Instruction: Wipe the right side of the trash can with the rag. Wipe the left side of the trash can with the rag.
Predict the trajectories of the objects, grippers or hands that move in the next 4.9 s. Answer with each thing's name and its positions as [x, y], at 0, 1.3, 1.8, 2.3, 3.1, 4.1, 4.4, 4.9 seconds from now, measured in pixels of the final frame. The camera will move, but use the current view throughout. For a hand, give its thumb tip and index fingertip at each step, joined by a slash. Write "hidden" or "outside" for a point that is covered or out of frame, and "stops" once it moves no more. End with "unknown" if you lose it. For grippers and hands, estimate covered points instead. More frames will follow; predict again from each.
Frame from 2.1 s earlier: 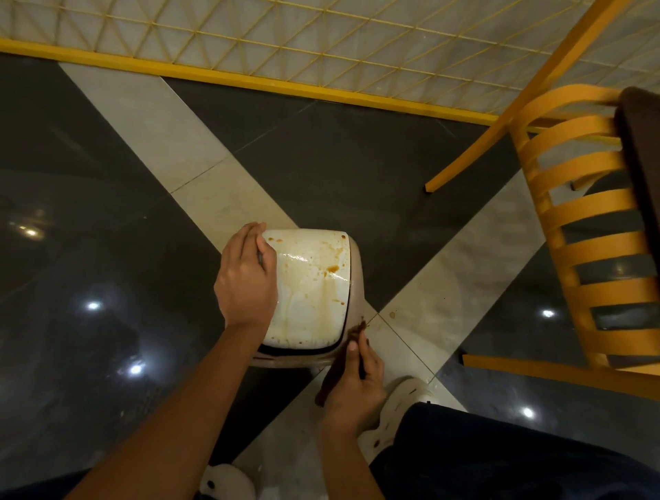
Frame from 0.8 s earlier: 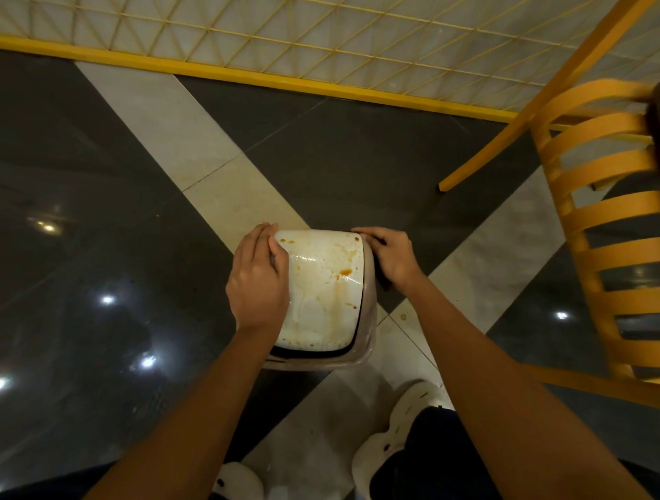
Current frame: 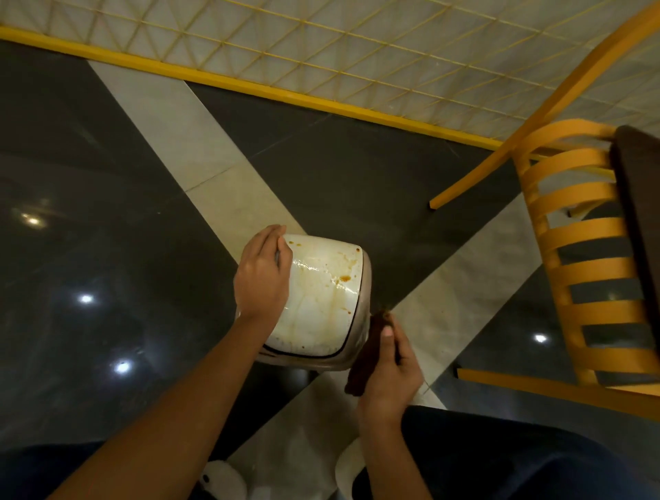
dark brown rag: [367, 353] [252, 247] [242, 276] [247, 262] [240, 286] [253, 247] [241, 263] [243, 272]
left hand: [280, 240]/[283, 229] [256, 232]/[260, 232] [244, 271]/[245, 264] [246, 256]/[250, 250] [235, 292]/[236, 282] [250, 244]/[254, 241] [245, 258]/[253, 267] [245, 272]/[241, 260]
right hand: [388, 329]/[394, 312] [369, 245]/[356, 239] [368, 247]/[358, 239] [367, 247]/[359, 240] [367, 248]/[359, 240] stops

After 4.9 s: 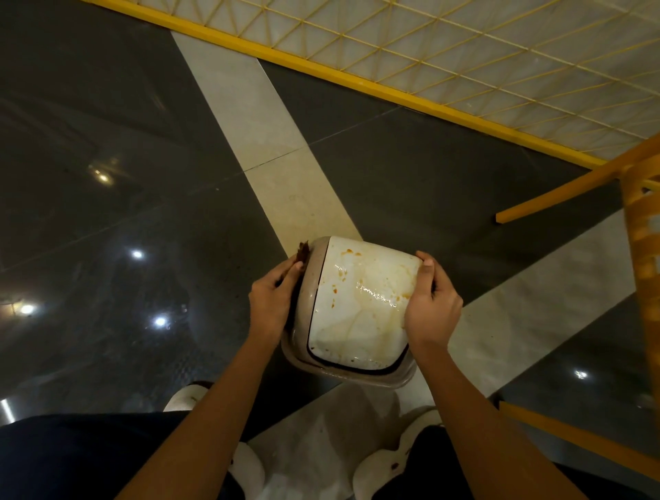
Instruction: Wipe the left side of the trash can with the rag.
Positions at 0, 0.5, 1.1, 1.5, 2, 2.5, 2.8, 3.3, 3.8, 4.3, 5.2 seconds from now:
dark brown rag: [298, 266] [308, 250] [307, 250] [300, 268] [295, 278] [315, 243] [310, 248] [313, 246] [313, 247] [304, 253] [309, 246]
left hand: [300, 267]/[297, 253] [309, 240]/[307, 235] [316, 235]/[315, 229] [296, 271]/[298, 261] [292, 287]/[291, 274] [313, 236]/[313, 227] [309, 240]/[310, 232] [311, 236]/[313, 230] [309, 247]/[311, 235] [303, 254]/[303, 241] [307, 245]/[306, 237]

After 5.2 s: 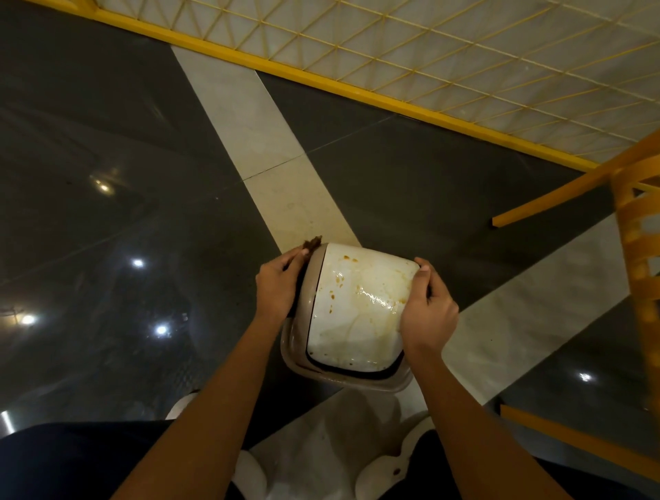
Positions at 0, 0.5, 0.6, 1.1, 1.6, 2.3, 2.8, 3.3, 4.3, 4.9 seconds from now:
dark brown rag: [307, 254] [314, 248] [314, 246] [312, 249] [290, 303] [306, 256] [310, 253] [317, 253] [311, 247] [317, 253]
left hand: [306, 252]/[305, 244] [314, 237]/[313, 232] [319, 234]/[319, 230] [311, 244]/[312, 235] [286, 304]/[284, 291] [306, 251]/[306, 243] [314, 239]/[315, 232] [314, 255]/[315, 239] [312, 243]/[313, 237] [313, 252]/[311, 240]

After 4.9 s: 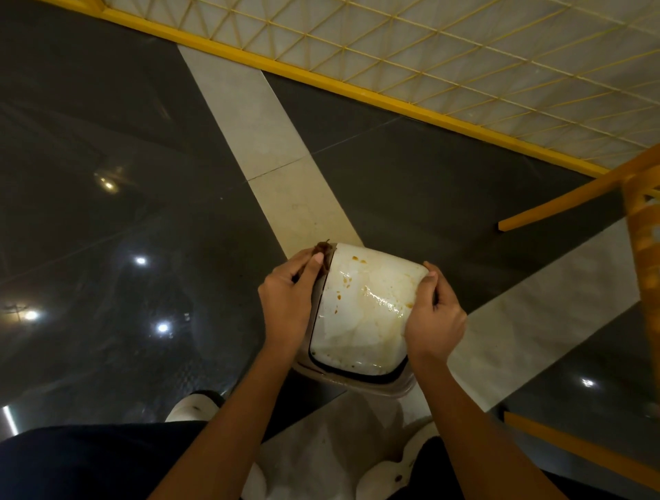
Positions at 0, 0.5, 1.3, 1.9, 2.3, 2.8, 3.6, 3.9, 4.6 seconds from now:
dark brown rag: [322, 256] [307, 264] [310, 267] [315, 262] [313, 281] [304, 286] [305, 274] [303, 276] [307, 283]
left hand: [318, 255]/[316, 242] [307, 261]/[307, 256] [306, 266]/[304, 259] [313, 264]/[309, 252] [311, 285]/[306, 269] [300, 290]/[296, 278] [302, 273]/[302, 267] [301, 278]/[300, 268] [302, 284]/[297, 271]

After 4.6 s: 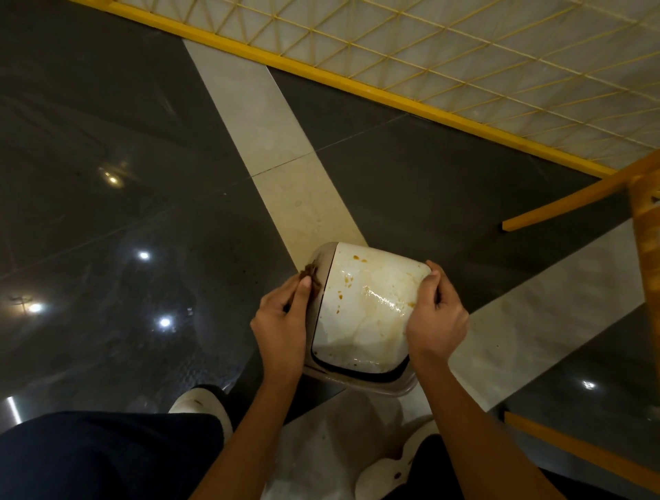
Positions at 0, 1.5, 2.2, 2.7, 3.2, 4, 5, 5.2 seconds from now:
dark brown rag: [310, 279] [306, 287] [311, 290] [304, 294] [310, 282] [304, 285] stops
left hand: [305, 281]/[300, 268] [304, 297]/[298, 282] [310, 300]/[301, 282] [307, 303]/[299, 288] [305, 281]/[303, 270] [296, 289]/[300, 280] [303, 302]/[296, 286] [297, 289]/[298, 279]

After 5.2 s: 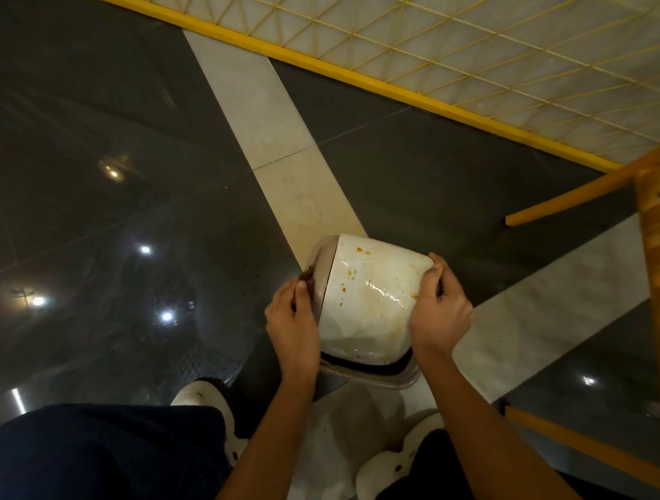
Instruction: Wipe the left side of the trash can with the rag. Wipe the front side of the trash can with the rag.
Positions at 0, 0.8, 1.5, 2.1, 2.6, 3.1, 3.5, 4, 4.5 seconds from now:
beige trash can with white lid: [365, 309] [362, 309] [362, 309] [364, 309] [363, 308] [364, 309] [366, 310] [389, 292] [386, 291]
dark brown rag: [306, 280] [328, 236] [328, 245] [303, 289] [328, 235] [324, 241] [302, 295] [377, 370] [302, 297]
left hand: [300, 282]/[300, 272] [320, 231]/[326, 230] [325, 235]/[332, 231] [300, 292]/[301, 280] [321, 226]/[326, 227] [318, 241]/[321, 233] [301, 295]/[298, 282] [384, 361]/[392, 363] [290, 262]/[304, 268]
right hand: [440, 268]/[432, 254] [438, 268]/[430, 254] [440, 269]/[431, 255] [440, 270]/[431, 255] [440, 268]/[431, 254] [440, 268]/[432, 253] [437, 266]/[440, 258] [361, 228]/[345, 219] [371, 274]/[376, 239]

